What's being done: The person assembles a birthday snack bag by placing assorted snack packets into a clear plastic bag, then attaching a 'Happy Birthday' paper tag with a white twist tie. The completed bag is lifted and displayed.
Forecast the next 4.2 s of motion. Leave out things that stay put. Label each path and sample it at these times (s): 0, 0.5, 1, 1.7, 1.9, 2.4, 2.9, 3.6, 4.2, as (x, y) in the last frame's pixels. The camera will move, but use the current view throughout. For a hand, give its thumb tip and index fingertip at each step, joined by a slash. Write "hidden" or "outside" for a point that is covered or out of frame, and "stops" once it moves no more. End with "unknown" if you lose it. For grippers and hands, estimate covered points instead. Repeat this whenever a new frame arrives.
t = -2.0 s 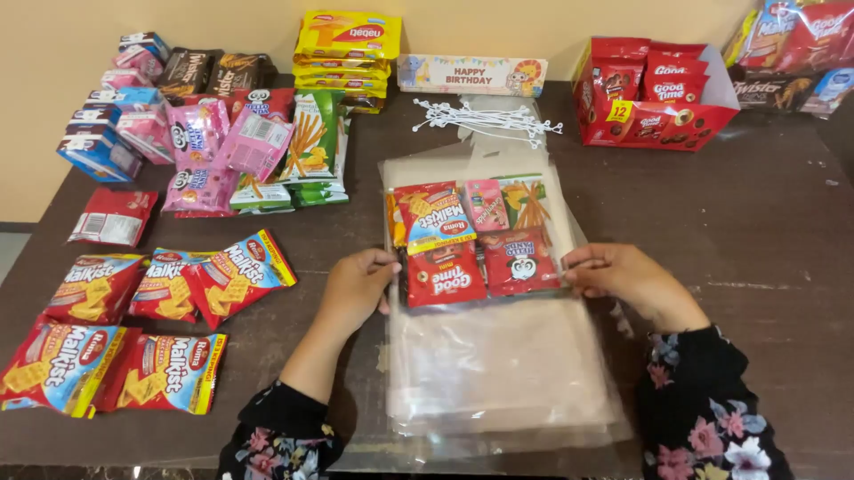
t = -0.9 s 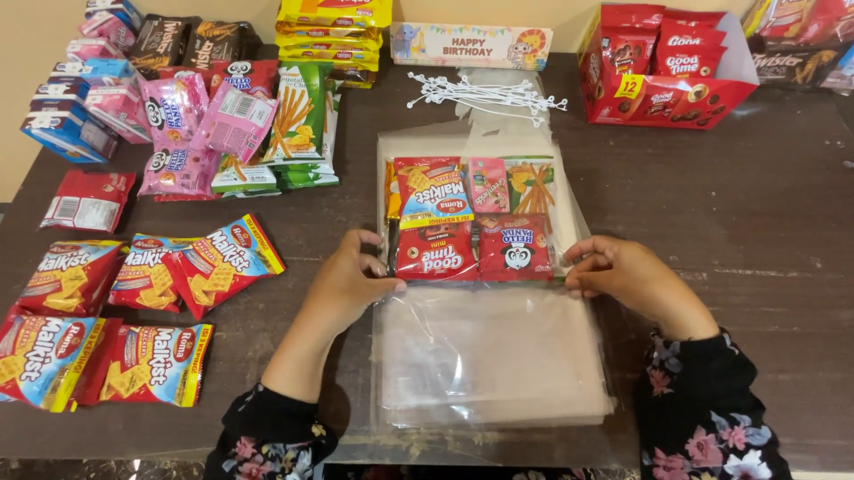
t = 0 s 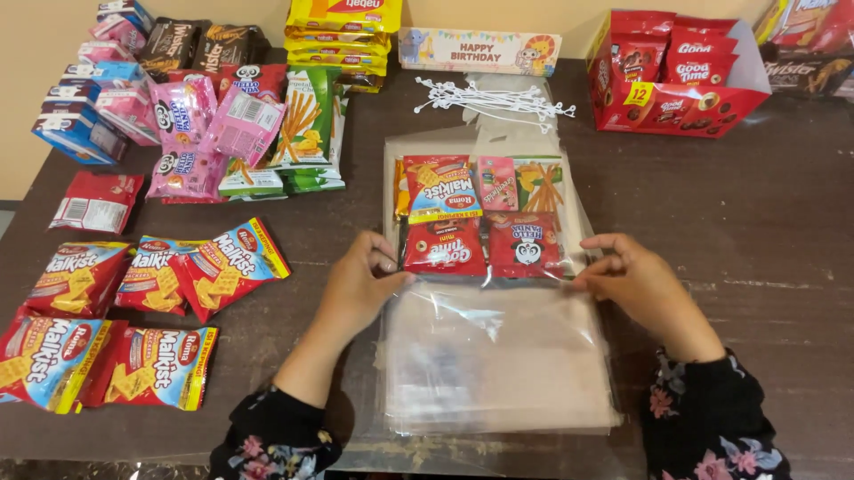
Happy Birthday paper tag: (479, 52) (479, 52) (479, 52) (479, 52) (479, 52) (479, 52) (479, 52) (465, 38) (469, 20)
left hand: (411, 277)/(391, 261) (413, 284)/(389, 268) (390, 273)/(377, 259) (388, 272)/(367, 263) (387, 279)/(370, 267) (387, 289)/(372, 276) (374, 182)/(377, 191) (362, 159)/(384, 173) (364, 159)/(387, 176)
right hand: (589, 281)/(582, 250) (576, 285)/(582, 266) (582, 283)/(590, 261) (587, 282)/(601, 270) (583, 294)/(594, 280) (585, 295)/(612, 287) (589, 257)/(590, 240) (502, 46)/(503, 25) (503, 18)/(502, 19)

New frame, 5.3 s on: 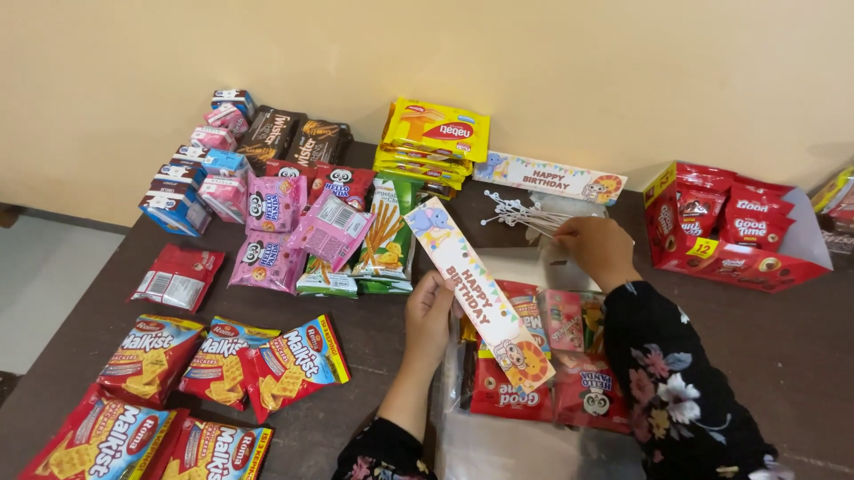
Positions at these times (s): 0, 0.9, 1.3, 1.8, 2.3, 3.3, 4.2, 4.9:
Happy Birthday paper tag: (478, 293) (474, 304) (485, 280) outside outside outside outside outside
white plastic tie: hidden (569, 224) (668, 312) (778, 474) outside outside outside outside
left hand: (449, 280)/(454, 297) (454, 286)/(453, 293) (461, 254)/(446, 257) (656, 454)/(696, 441) outside outside outside outside/(678, 417)
right hand: (559, 239)/(558, 235) (579, 221)/(581, 215) (689, 338)/(691, 324) outside outside outside outside outside

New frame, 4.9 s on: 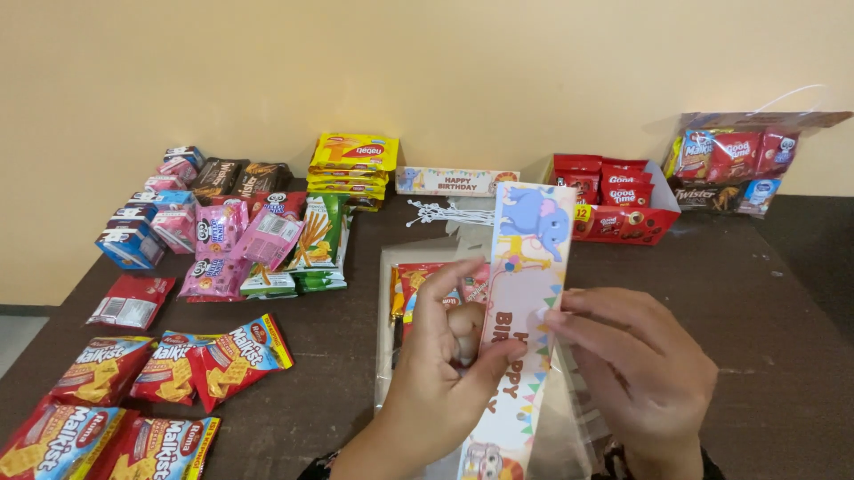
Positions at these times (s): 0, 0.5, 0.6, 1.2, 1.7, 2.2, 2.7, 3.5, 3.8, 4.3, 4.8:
Happy Birthday paper tag: (518, 333) (517, 328) (522, 328) (496, 331) (491, 325) (504, 335) (503, 335) (505, 336) (505, 339) stops
white plastic tie: (558, 315) (679, 327) (678, 323) (660, 313) (655, 300) (720, 319) (750, 340) (730, 330) (737, 332) (722, 333) (728, 337)
left hand: (518, 345)/(482, 265) (527, 352)/(510, 315) (526, 358)/(505, 334) (518, 385)/(519, 396) (521, 383)/(523, 397) (526, 397)/(523, 414) (518, 400)/(528, 413) (513, 394)/(527, 407) (514, 390)/(526, 401) (514, 390)/(528, 403) (514, 383)/(543, 394)
right hand: (572, 330)/(553, 322) (554, 379)/(542, 359) (561, 384)/(550, 368) (572, 388)/(556, 378) (564, 377)/(546, 376) (578, 381)/(550, 377) (582, 397)/(555, 386) (578, 389)/(550, 390) (579, 393)/(552, 387) (562, 406)/(557, 393) (567, 399)/(551, 390)

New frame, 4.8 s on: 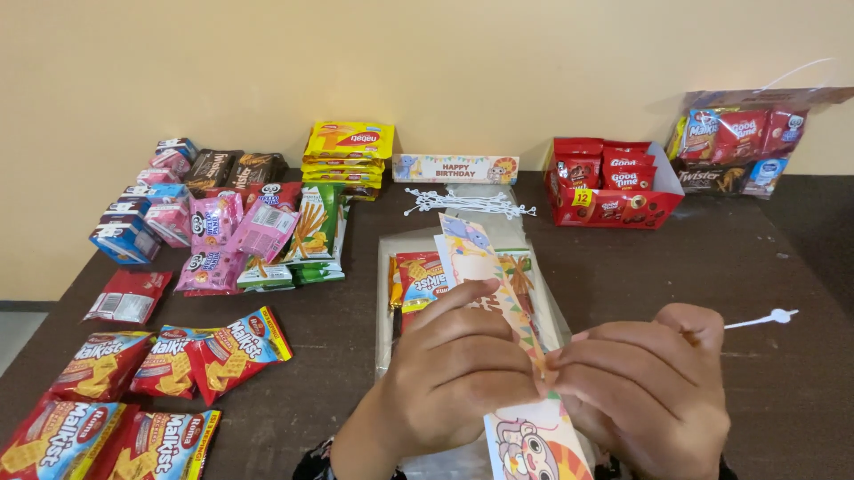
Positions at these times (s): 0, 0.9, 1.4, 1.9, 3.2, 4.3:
Happy Birthday paper tag: (507, 333) (508, 342) (526, 310) (530, 238) (500, 231) (500, 249)
white plastic tie: (737, 325) (537, 343) (568, 296) (592, 260) (628, 243) (635, 278)
left hand: (513, 376)/(543, 386) (520, 330)/(527, 300) (538, 336)/(528, 299) (498, 312)/(505, 290) (507, 304)/(505, 276) (525, 317)/(523, 298)
right hand: (568, 391)/(552, 381) (541, 341)/(540, 336) (560, 309)/(562, 301) (606, 276)/(599, 265) (580, 304)/(597, 288) (551, 315)/(592, 320)

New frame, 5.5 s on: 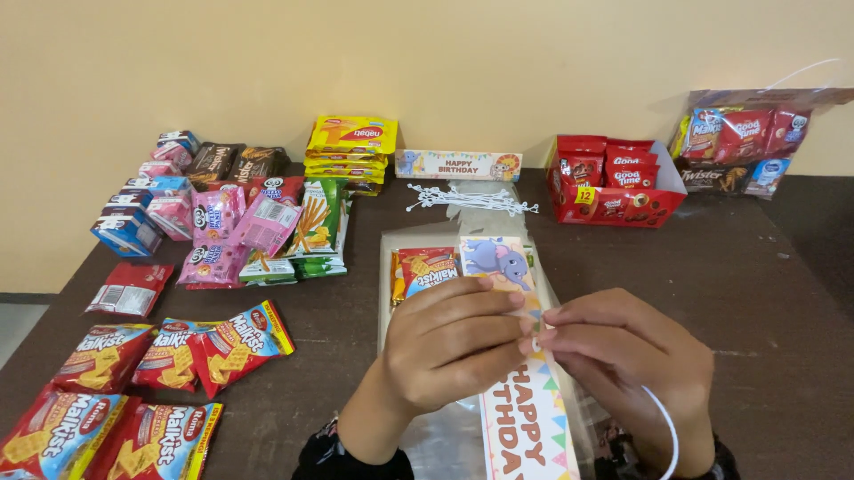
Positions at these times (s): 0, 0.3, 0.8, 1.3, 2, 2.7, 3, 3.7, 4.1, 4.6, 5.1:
Happy Birthday paper tag: (518, 387) (523, 394) (521, 394) (523, 388) (515, 384) (514, 257) (465, 283) (524, 312) (525, 326) (510, 337) (509, 341)
white plastic tie: (667, 420) (668, 438) (666, 435) (668, 432) (665, 411) (602, 256) (560, 270) (567, 325) (588, 326) (587, 329) (596, 326)
left hand: (527, 348)/(525, 346) (531, 355)/(531, 354) (534, 351)/(539, 349) (523, 346)/(532, 339) (523, 345)/(527, 337) (524, 311)/(526, 299) (467, 264)/(471, 252) (530, 324)/(541, 303) (539, 326)/(535, 293) (477, 296)/(474, 301) (442, 290)/(444, 284)
right hand: (550, 347)/(545, 342) (554, 356)/(549, 343) (553, 354)/(557, 346) (552, 346)/(553, 334) (548, 346)/(548, 341) (531, 314)/(531, 316) (505, 339)/(503, 324) (547, 332)/(549, 318) (549, 345)/(551, 326) (540, 339)/(535, 320) (538, 350)/(536, 303)

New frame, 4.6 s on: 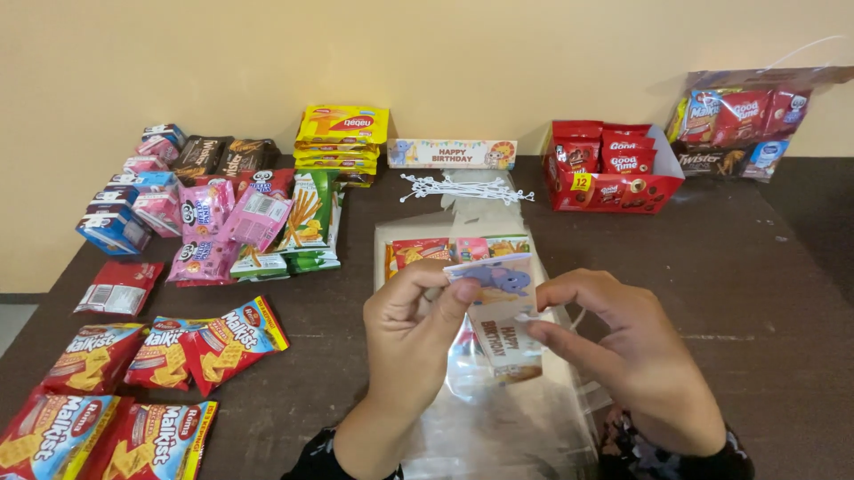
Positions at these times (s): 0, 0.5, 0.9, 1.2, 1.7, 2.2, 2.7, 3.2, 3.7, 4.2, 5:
Happy Birthday paper tag: (504, 327) (503, 331) (529, 333) (644, 351) (657, 372) stops
white plastic tie: (582, 317) (591, 314) (618, 352) (727, 362) (697, 370) stops
left hand: (469, 286)/(467, 291) (433, 281)/(435, 274) (471, 289)/(461, 244) (369, 348)/(375, 319) (373, 470)/(371, 436) outside/(384, 454) outside outside/(411, 469) (394, 433)/(383, 404) (433, 448)/(436, 425) (401, 440)/(407, 431)
right hand: (535, 328)/(530, 309) (533, 339)/(531, 292) (593, 325)/(580, 327) (702, 324)/(680, 315) (713, 363)/(704, 341) (571, 460)/(568, 436) outside/(569, 470) (584, 460)/(576, 448) (584, 429)/(594, 399) (581, 433)/(576, 411) (584, 443)/(577, 435)

